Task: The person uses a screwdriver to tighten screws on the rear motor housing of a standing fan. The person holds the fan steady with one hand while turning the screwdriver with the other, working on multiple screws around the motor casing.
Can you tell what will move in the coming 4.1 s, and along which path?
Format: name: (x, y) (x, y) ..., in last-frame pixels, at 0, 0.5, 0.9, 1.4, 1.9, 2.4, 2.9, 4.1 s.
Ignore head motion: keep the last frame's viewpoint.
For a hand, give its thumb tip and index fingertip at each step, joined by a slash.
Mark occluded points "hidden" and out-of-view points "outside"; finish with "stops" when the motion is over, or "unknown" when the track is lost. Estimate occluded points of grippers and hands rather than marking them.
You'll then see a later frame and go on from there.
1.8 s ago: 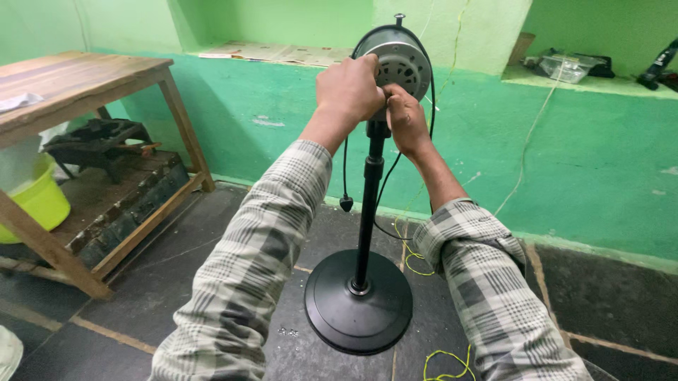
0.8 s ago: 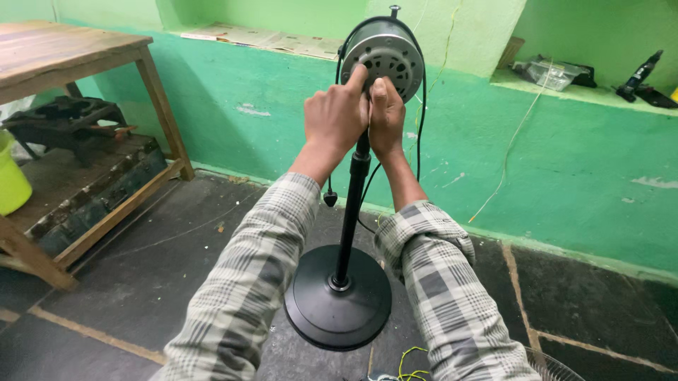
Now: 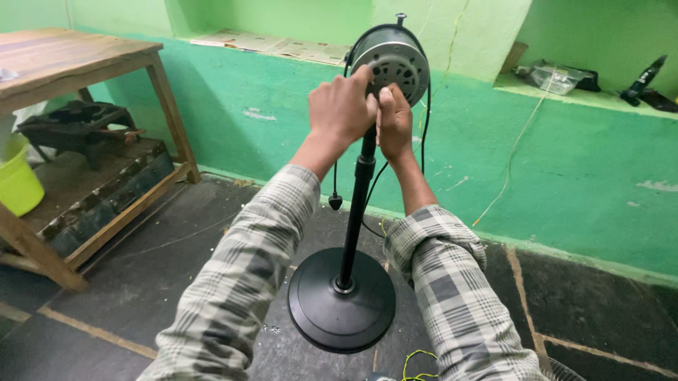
left hand: (369, 97)/(365, 82) (369, 105)/(363, 94) (375, 95)/(370, 87) (379, 86)/(374, 75) (380, 89)/(375, 74) (384, 81)/(378, 68) (382, 86)/(377, 71) (383, 87)/(379, 72)
right hand: (386, 88)/(380, 106) (388, 88)/(381, 105) (392, 90)/(383, 107) (395, 93)/(381, 105) (394, 91)/(382, 104) stops

